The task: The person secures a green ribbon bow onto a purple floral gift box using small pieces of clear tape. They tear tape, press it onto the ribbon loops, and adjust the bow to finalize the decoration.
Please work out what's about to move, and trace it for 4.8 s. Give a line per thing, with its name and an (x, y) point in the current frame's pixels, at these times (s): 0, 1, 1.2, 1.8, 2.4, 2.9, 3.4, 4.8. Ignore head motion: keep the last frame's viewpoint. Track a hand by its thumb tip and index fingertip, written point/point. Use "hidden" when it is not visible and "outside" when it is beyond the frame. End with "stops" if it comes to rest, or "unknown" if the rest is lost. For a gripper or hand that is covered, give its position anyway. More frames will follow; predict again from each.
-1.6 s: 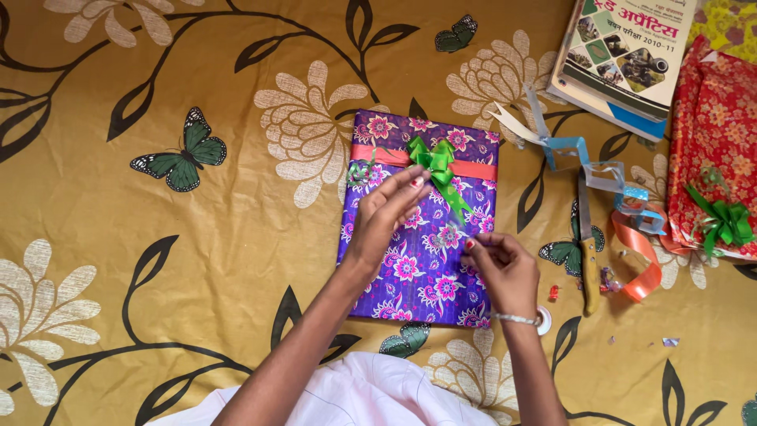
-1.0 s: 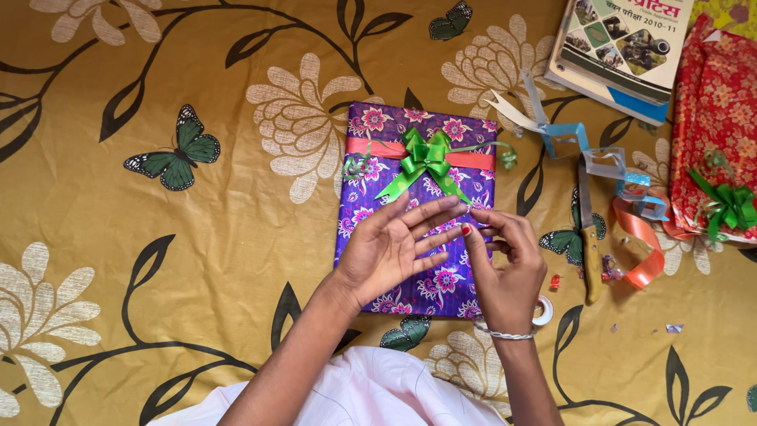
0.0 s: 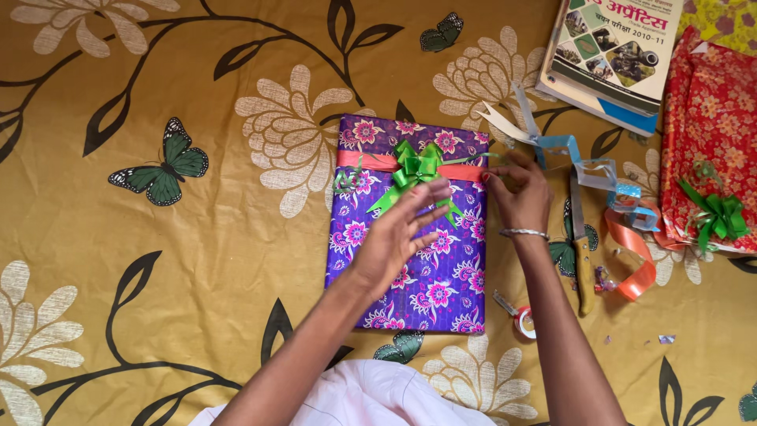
small piece of clear tape: (484, 172) (481, 237) (481, 233) (481, 228) (478, 219) (469, 189) (454, 175) hidden
left hand: (419, 190)/(446, 183) (479, 248)/(459, 203) (481, 241)/(460, 194) (479, 232)/(456, 195) (483, 236)/(454, 197) (482, 229)/(457, 193) (481, 229)/(454, 198) (481, 223)/(453, 193)
right hand: (489, 175)/(492, 166) (491, 237)/(485, 236) (489, 236)/(486, 235) (485, 236)/(480, 236) (495, 225)/(494, 223) (476, 193)/(480, 190) (461, 178)/(465, 171) (464, 191)/(447, 171)

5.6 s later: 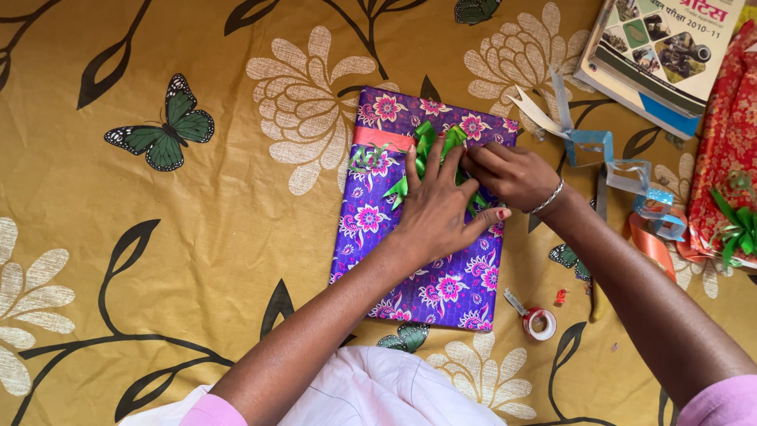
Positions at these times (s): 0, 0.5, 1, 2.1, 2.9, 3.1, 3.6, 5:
green ribbon bow with curled tails: (439, 147) (439, 145) (436, 147) (450, 164) stops
left hand: (504, 216)/(473, 184) (502, 213)/(468, 187) (500, 216)/(468, 194) (440, 222)/(433, 202) (424, 241)/(465, 247) (420, 244)/(463, 252) (420, 252)/(468, 260) (423, 248)/(468, 256)
right hand: (486, 180)/(467, 158) (489, 181)/(465, 158) (490, 186)/(470, 158) (511, 235)/(510, 221) (445, 267)/(451, 250) (440, 274)/(445, 256) (469, 256)/(474, 250) (448, 275)/(453, 253)

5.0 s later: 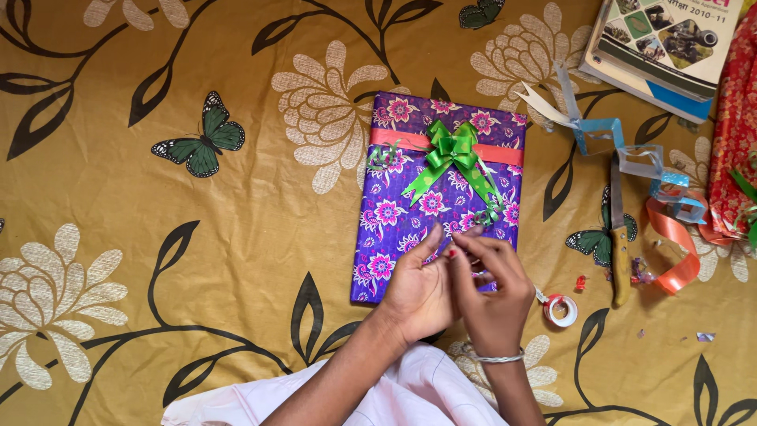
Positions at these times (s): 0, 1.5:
small piece of clear tape: (455, 238) (464, 222)
left hand: (434, 227)/(479, 234) (430, 213)/(462, 215)
right hand: (457, 252)/(461, 231) (476, 230)/(470, 221)

